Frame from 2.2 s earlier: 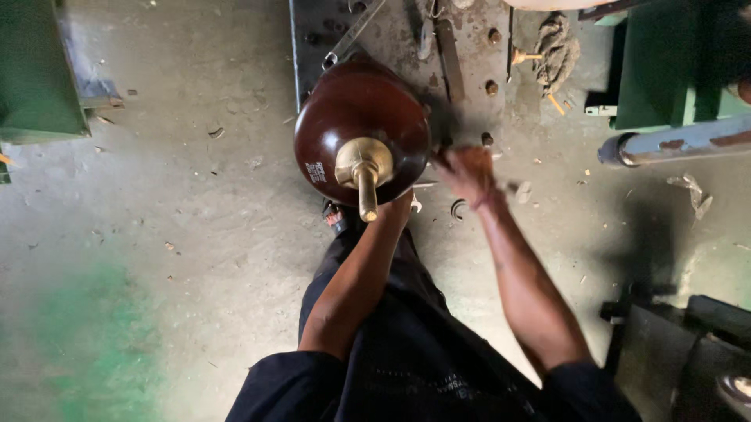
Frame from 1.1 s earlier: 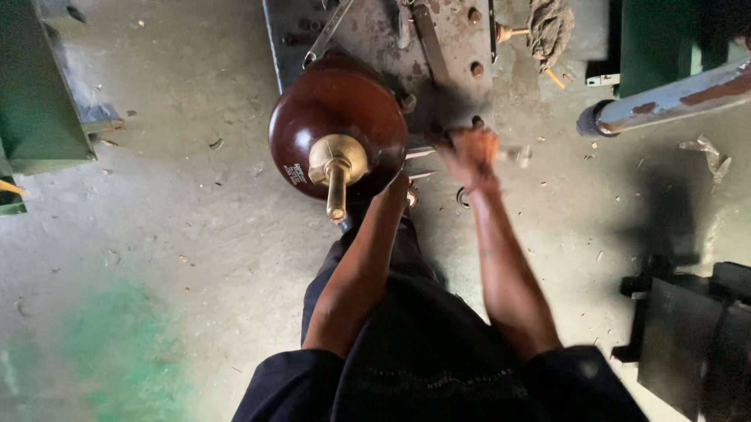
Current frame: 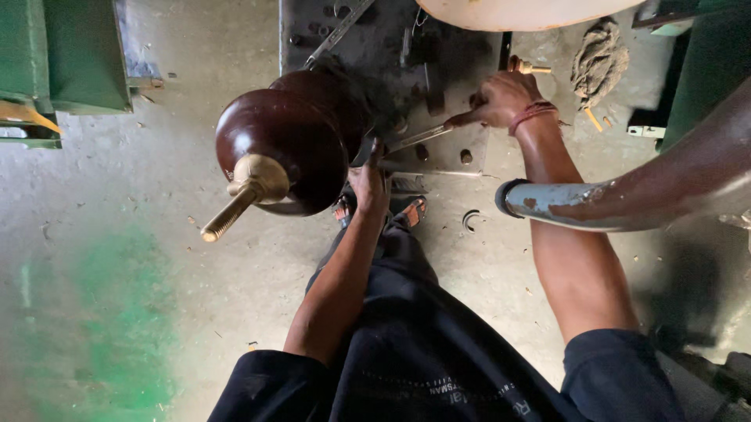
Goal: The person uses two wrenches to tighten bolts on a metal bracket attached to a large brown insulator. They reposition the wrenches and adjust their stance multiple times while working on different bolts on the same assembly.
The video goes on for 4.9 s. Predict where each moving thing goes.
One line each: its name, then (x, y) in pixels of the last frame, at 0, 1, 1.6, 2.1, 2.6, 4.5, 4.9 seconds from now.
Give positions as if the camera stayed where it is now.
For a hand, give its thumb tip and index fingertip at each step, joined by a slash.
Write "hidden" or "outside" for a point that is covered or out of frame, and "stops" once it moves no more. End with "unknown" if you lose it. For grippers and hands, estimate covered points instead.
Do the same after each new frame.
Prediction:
long ring wrench: (446, 127) (446, 195) (455, 154) (442, 149) (426, 207) hidden (425, 238)
open-end wrench: hidden (394, 193) (389, 195) (353, 157) (398, 177) hidden (402, 151)
left hand: (378, 144)/(361, 138) (392, 138)/(385, 129) (385, 139)/(373, 139) (346, 94)/(363, 93) (385, 100)/(396, 106) (404, 96)/(382, 103) (406, 108)/(386, 114)
right hand: (461, 128)/(488, 113) (438, 199)/(469, 220) (544, 159)/(514, 150) (536, 114)/(493, 121) (473, 234)/(448, 229) (474, 244)/(451, 240) (473, 280)/(443, 281)

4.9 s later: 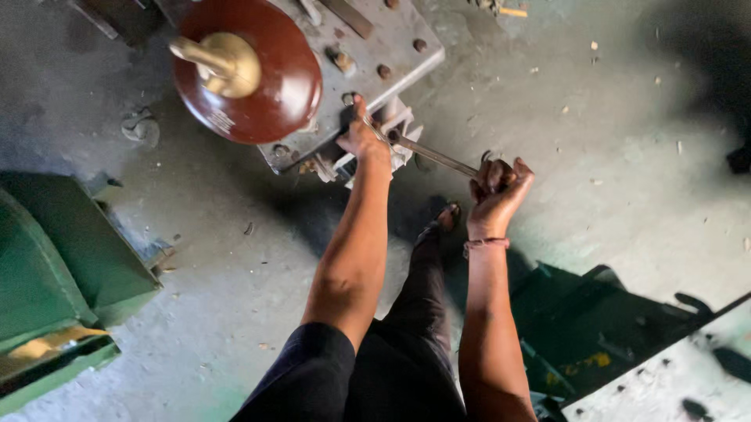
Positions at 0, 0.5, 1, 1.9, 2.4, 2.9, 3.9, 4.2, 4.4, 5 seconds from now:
long ring wrench: (452, 162) (412, 85) (368, 44) (351, 86) (347, 55) (352, 43) (399, 18) (401, 28) (390, 21) (392, 12)
open-end wrench: (380, 134) (390, 161) (383, 157) (363, 142) hidden hidden (415, 123) (404, 102) (409, 88) (415, 103)
left hand: (355, 93)/(346, 119) (329, 129)/(339, 144) (338, 120)/(343, 126) (332, 133)/(334, 152) (308, 118)/(305, 145) (297, 118)/(294, 147) (377, 126)/(383, 118) (366, 106)/(372, 97) (360, 91)/(364, 81) (365, 116)/(384, 97)
right hand: (523, 156)/(500, 184) (478, 23)/(473, 66) outside outside/(380, 0) outside outside (388, 17)/(412, 13) (395, 31)/(409, 18) (386, 32)/(397, 7) (385, 31)/(399, 10)

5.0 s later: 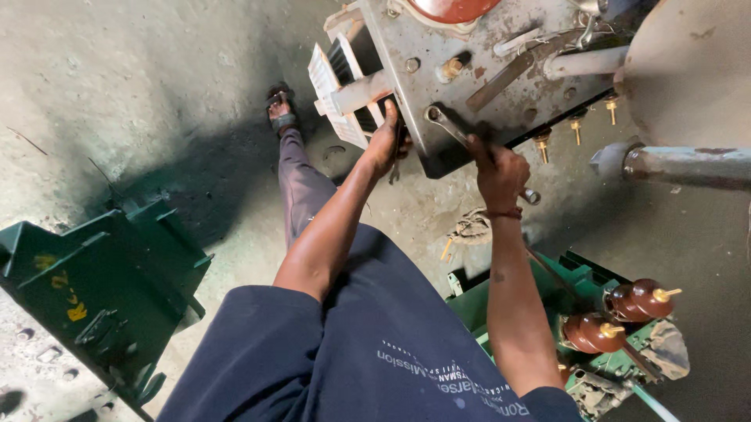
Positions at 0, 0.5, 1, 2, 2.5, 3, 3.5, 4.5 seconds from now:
long ring wrench: (481, 152) (489, 136) (475, 150) (450, 154) (444, 152) stops
open-end wrench: (397, 162) (391, 157) (392, 136) (401, 189) (369, 143) (365, 129) (366, 133) (403, 175)
left hand: (395, 106)/(409, 131) (409, 127)/(419, 128) (406, 122)/(412, 117) (417, 146)/(426, 140) (401, 110)/(412, 109) (397, 114)/(399, 113) (394, 115)/(398, 108) (407, 126)/(415, 117)
right hand: (468, 143)/(480, 160) (472, 127)/(490, 134) (453, 131)/(464, 140) (442, 139)/(444, 156) (440, 139)/(440, 151) stops

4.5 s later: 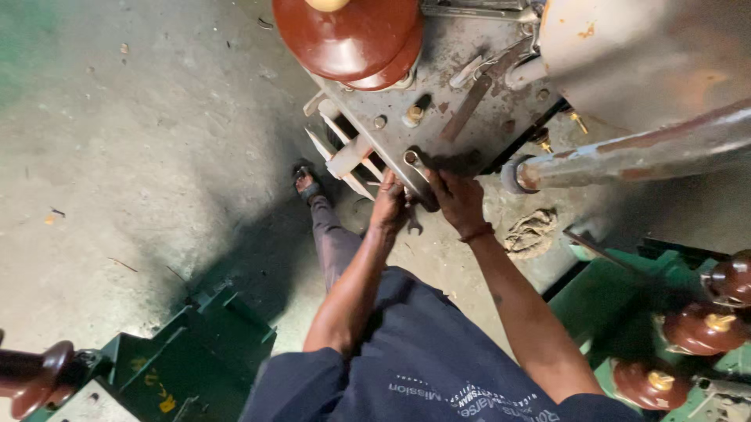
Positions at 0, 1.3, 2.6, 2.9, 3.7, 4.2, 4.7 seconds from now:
open-end wrench: (412, 215) (402, 220) (380, 204) (370, 192) (378, 199) (369, 190) (368, 188)
left hand: (401, 169)/(407, 159) (403, 174)/(409, 161) (395, 173)/(401, 170) (387, 162)/(392, 161) (399, 164)/(406, 152) (401, 163)/(408, 158) (397, 166)/(404, 158)

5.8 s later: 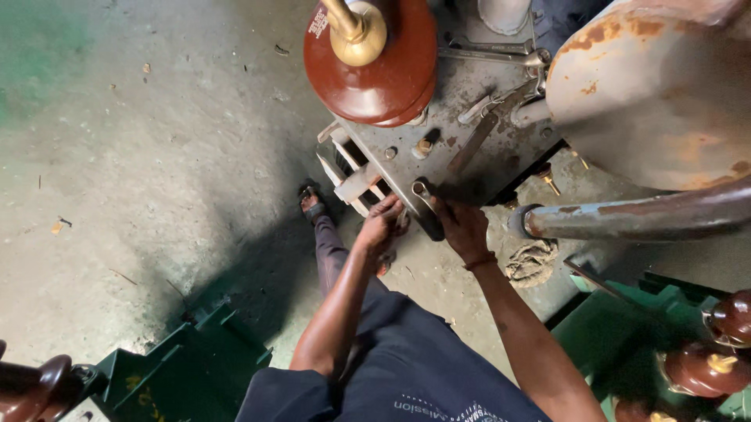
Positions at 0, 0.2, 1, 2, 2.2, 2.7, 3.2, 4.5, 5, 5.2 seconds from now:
long ring wrench: (440, 209) (440, 208) (439, 208) (442, 211) (443, 211) (443, 213) (444, 213) (443, 211) (466, 218) (487, 218)
open-end wrench: (395, 229) (377, 205) (418, 239) (413, 232) (407, 230) (414, 232) (422, 234) (400, 245) (397, 229) (385, 223)
left hand: (404, 196)/(411, 190) (397, 186)/(406, 180) (410, 200)/(414, 184) (417, 181)/(419, 185) (414, 186)/(415, 178) (419, 189)/(424, 176) (417, 182)/(428, 184) (406, 204)/(416, 196) (404, 199)/(411, 192) (402, 192)/(408, 187)
right hand: (434, 201)/(441, 210) (433, 201)/(439, 211) (434, 199)/(441, 206) (436, 201)/(441, 208) (436, 202)/(442, 213) (441, 206)/(444, 208) (440, 205)/(444, 210) (434, 204)/(438, 212) (461, 211)/(458, 231) (464, 205)/(478, 218)

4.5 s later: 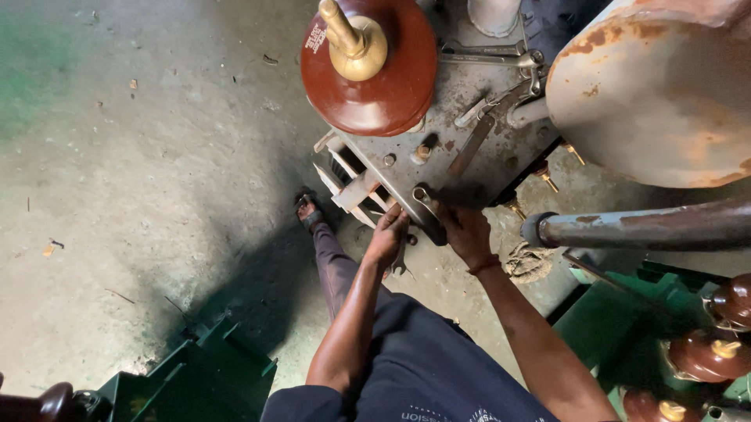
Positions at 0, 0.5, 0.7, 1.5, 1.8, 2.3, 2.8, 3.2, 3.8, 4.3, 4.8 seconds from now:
long ring wrench: (442, 215) (467, 220) (488, 219) (442, 229) (480, 217) (464, 214) (454, 220) (467, 206) (407, 218) (437, 204) (467, 189)
open-end wrench: (401, 251) (398, 235) (384, 229) (403, 246) (400, 244) (398, 256) hidden hidden hidden hidden hidden
left hand: (405, 209)/(415, 201) (403, 204)/(409, 197) (400, 197)/(406, 192) (408, 208)/(413, 194) (404, 212)/(413, 197) (420, 192)/(414, 196) (414, 194)/(409, 197) (410, 194)/(407, 194) (399, 189)/(400, 189) (397, 188)/(398, 187) (394, 187)/(392, 190)
right hand: (434, 208)/(437, 215) (462, 213)/(459, 234) (465, 208)/(479, 220) (447, 213)/(452, 225) (455, 204)/(476, 216) (440, 204)/(448, 204) (436, 204)/(442, 204) (422, 211)/(444, 214) (412, 225)/(427, 230) (415, 206)/(431, 204) (415, 195)/(425, 198)

